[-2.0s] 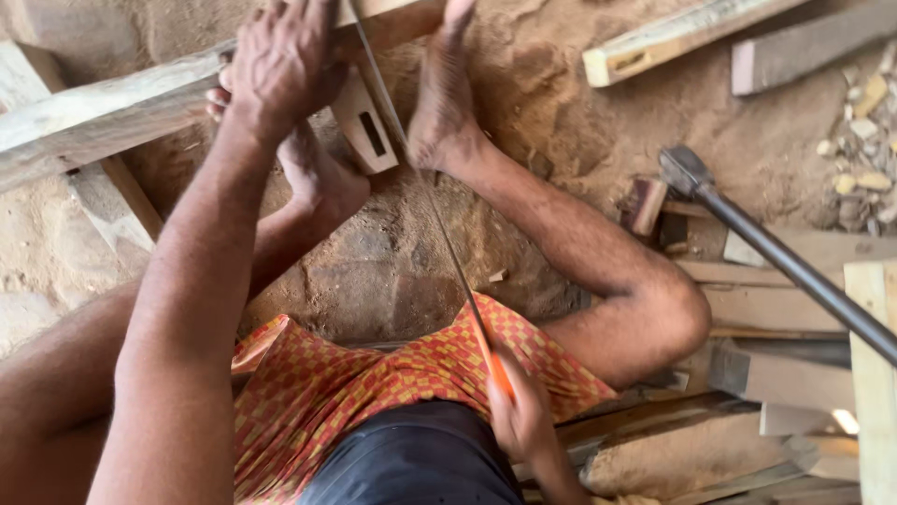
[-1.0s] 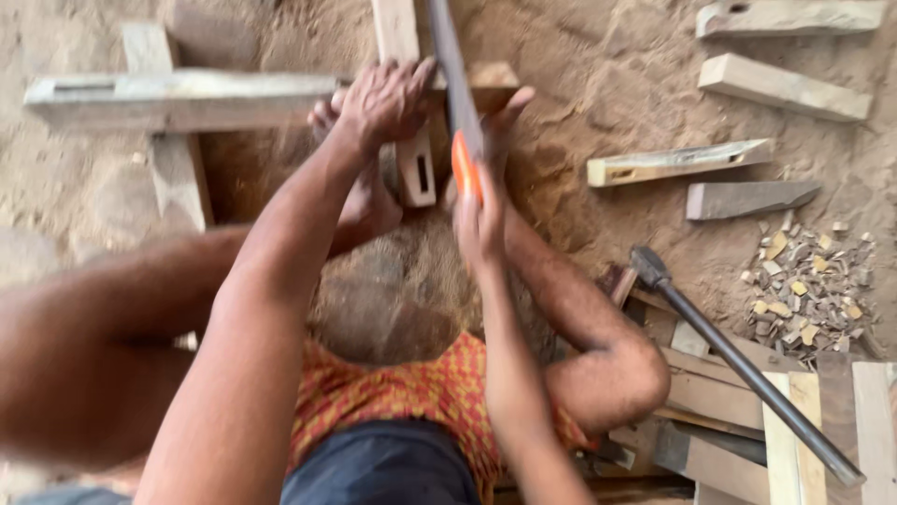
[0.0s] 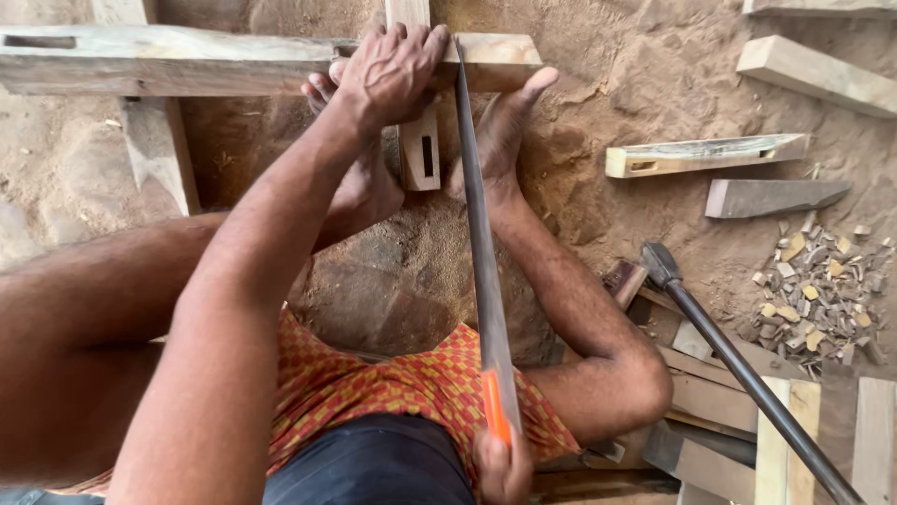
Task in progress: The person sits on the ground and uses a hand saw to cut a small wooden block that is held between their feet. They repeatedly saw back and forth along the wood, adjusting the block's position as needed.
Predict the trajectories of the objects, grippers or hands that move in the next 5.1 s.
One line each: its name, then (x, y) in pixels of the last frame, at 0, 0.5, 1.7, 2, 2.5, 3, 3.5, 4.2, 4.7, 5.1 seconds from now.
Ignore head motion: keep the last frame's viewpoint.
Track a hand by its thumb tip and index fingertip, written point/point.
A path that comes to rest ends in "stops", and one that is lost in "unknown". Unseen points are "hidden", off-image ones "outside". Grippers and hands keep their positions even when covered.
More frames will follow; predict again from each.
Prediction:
hand saw with orange handle: (484, 267) (472, 122) (447, 9) (471, 245) (460, 210) (476, 221) (480, 220) (471, 212) (487, 259) (463, 97)
long wooden beam with mortise slot: (259, 63) (250, 63) (283, 54) (281, 51) (292, 45) (313, 43) (328, 37) (332, 37) (268, 58) (250, 54)
left hand: (436, 90)/(436, 19) (436, 89)/(432, 26) (429, 79)/(432, 13) (427, 69)/(429, 20) (408, 76)/(425, 5) (414, 70)/(424, 5) (374, 57)/(314, 49) (383, 53)/(336, 42) (412, 84)/(428, 16) (421, 76)/(428, 15)
right hand: (500, 430)/(486, 422) (473, 239)/(470, 213) (459, 121)/(470, 92) (493, 96)/(503, 70) (572, 85)/(528, 69) (610, 92)/(548, 67) (616, 96)/(548, 63) (590, 104)/(532, 73) (504, 431)/(507, 390) (471, 233)/(481, 199)

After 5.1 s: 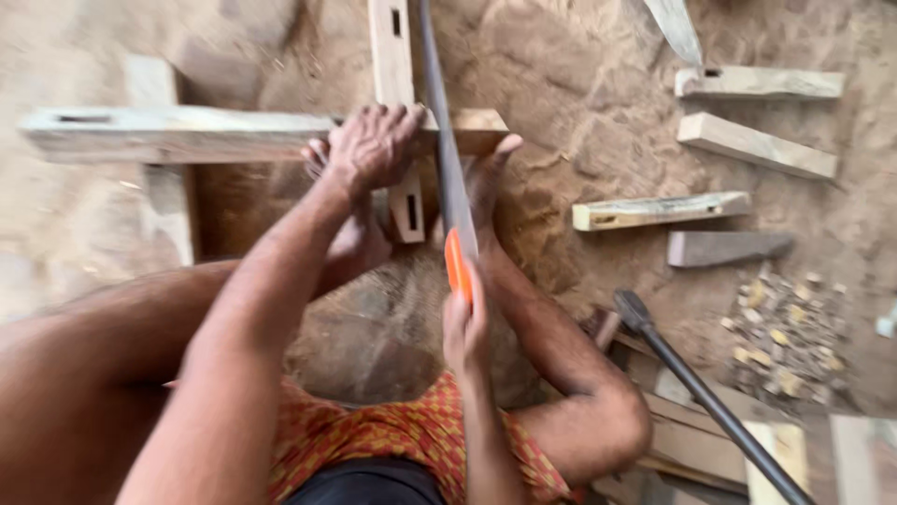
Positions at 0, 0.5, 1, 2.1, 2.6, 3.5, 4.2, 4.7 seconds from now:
hand saw with orange handle: (448, 168) (461, 297) (451, 302) (429, 151) (419, 142) (438, 232) (436, 309) (425, 161)
long wooden beam with mortise slot: (266, 136) (276, 137) (279, 140) (244, 144) (263, 138) (270, 138) (270, 141) (249, 142)
left hand: (413, 152)/(419, 105) (406, 162)/(410, 104) (402, 164)/(407, 110) (391, 141)/(382, 111) (376, 162)/(385, 109) (394, 156)/(398, 112) (375, 145)/(386, 110) (397, 148)/(393, 111)
right hand: (459, 285)/(466, 254) (472, 330)/(483, 290) (474, 156)/(479, 122) (425, 233)/(440, 201) (424, 232)/(427, 199) (445, 355)/(453, 320) (453, 441)/(452, 405) (426, 235)/(423, 222)

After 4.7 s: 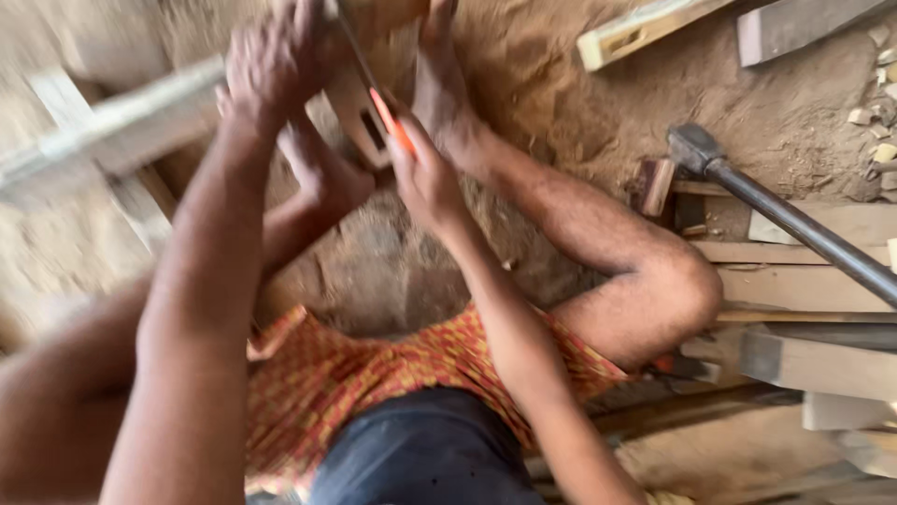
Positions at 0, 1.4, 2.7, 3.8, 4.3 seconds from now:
hand saw with orange handle: (353, 49) (411, 204) (446, 197) outside outside
long wooden beam with mortise slot: (182, 109) (167, 93) (203, 92) (200, 86) (201, 85)
left hand: (337, 48)/(312, 3) (291, 48)/(285, 5) (336, 28)/outside (317, 24)/outside (329, 30)/outside
right hand: (391, 140)/(388, 125) (460, 322)/(454, 284) (389, 41)/(384, 32) (376, 101)/(374, 96) (373, 104)/(368, 79)

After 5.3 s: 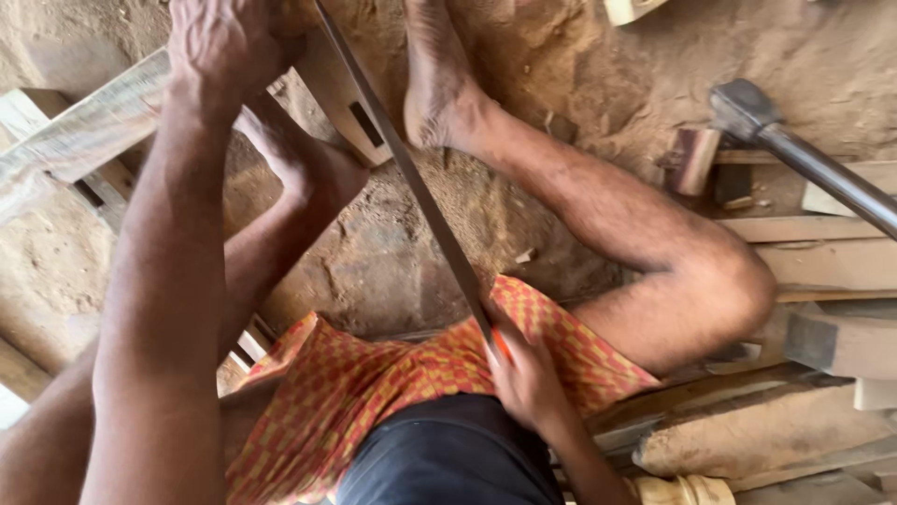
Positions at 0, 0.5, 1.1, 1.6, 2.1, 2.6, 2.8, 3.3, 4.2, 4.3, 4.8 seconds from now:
hand saw with orange handle: (423, 196) (335, 37) (330, 36) (331, 28) (435, 189) (412, 180) (327, 42) (414, 185) outside (334, 60) outside
long wooden beam with mortise slot: (154, 91) (152, 89) (162, 84) (182, 77) (181, 78) (163, 90) (172, 84) (177, 86) (163, 81) (147, 91) (164, 82)
left hand: (251, 19)/outside (287, 22)/outside (303, 24)/outside (304, 14)/outside (297, 18)/outside (295, 29)/outside (285, 21)/outside (272, 13)/outside (290, 29)/outside (286, 36)/outside (285, 28)/outside
right hand: (481, 325)/(478, 285) (390, 148)/(378, 126) (372, 134)/(356, 99) (406, 160)/(396, 136) (495, 317)/(487, 282) (472, 311)/(471, 270) (393, 175)/(382, 142) (486, 329)/(484, 296) (354, 102)/(342, 74) (372, 144)/(361, 117) (337, 67)/(326, 61)

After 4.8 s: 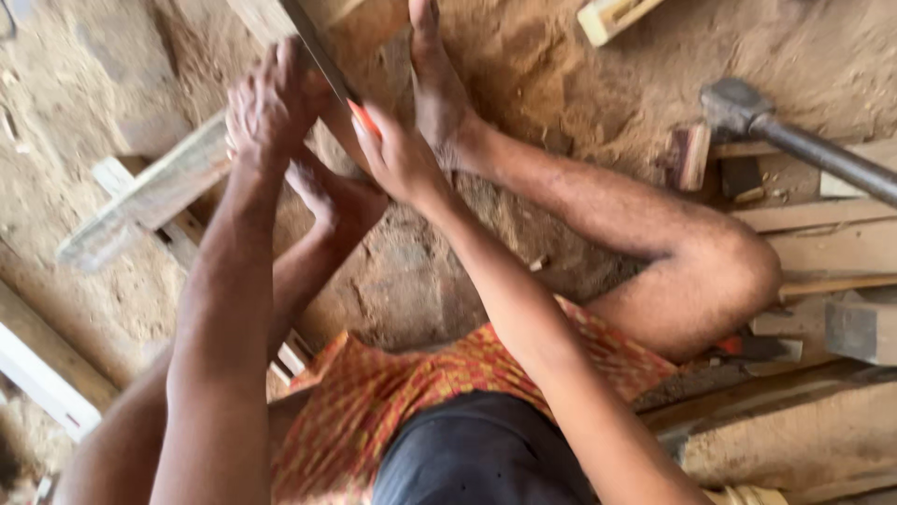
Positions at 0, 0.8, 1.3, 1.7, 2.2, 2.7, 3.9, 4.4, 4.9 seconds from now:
hand saw with orange handle: (314, 49) (372, 134) (326, 70) (406, 185) (426, 213) (375, 133) (783, 106) (821, 83) outside
long wooden beam with mortise slot: (224, 143) (219, 143) (217, 144) (210, 148) (206, 153) (223, 140) (187, 147) stops
small wooden offcut: hidden hidden hidden hidden hidden hidden (396, 84) (400, 55) outside
left hand: (317, 88)/(291, 41) (316, 84)/(287, 46) (311, 87)/(285, 57) (292, 74)/(278, 45) (297, 81)/(293, 58) (318, 76)/(297, 37) (389, 73)/(399, 21) (438, 55)/(442, 17) outside
right hand: (359, 113)/(350, 110) (429, 225)/(416, 200) (354, 116)/(347, 106) (474, 296)/(467, 258) (500, 336)/(494, 295) (437, 230)/(427, 207) (686, 344)/(679, 344) (415, 16)/(402, 23) (429, 4)/outside

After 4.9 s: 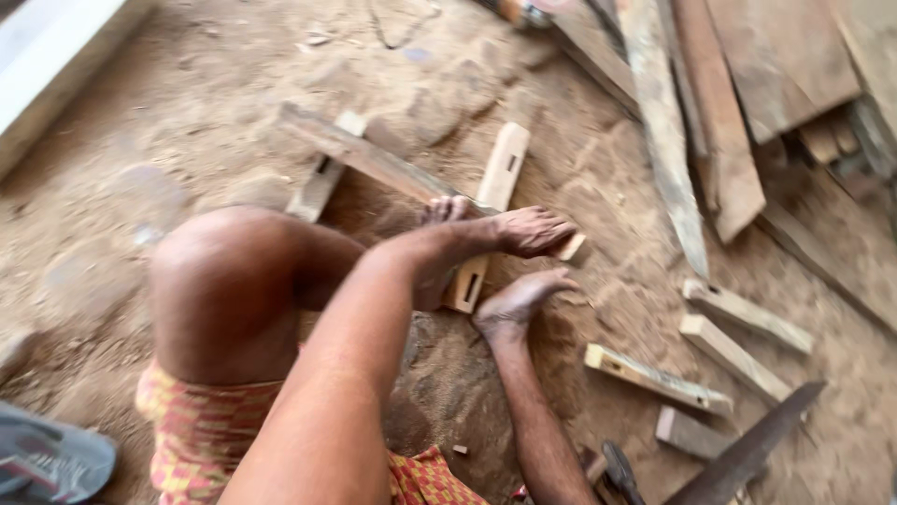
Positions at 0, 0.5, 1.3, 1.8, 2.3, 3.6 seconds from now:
hand saw with orange handle: (736, 463) (708, 484) outside (664, 448) (669, 469) (659, 484)
long wooden beam with mortise slot: (385, 168) (385, 168) (395, 172) (364, 121) hidden (401, 188)
right hand: (575, 287)/(550, 269) (561, 299)/(538, 266) (503, 296)/(541, 269) outside outside outside

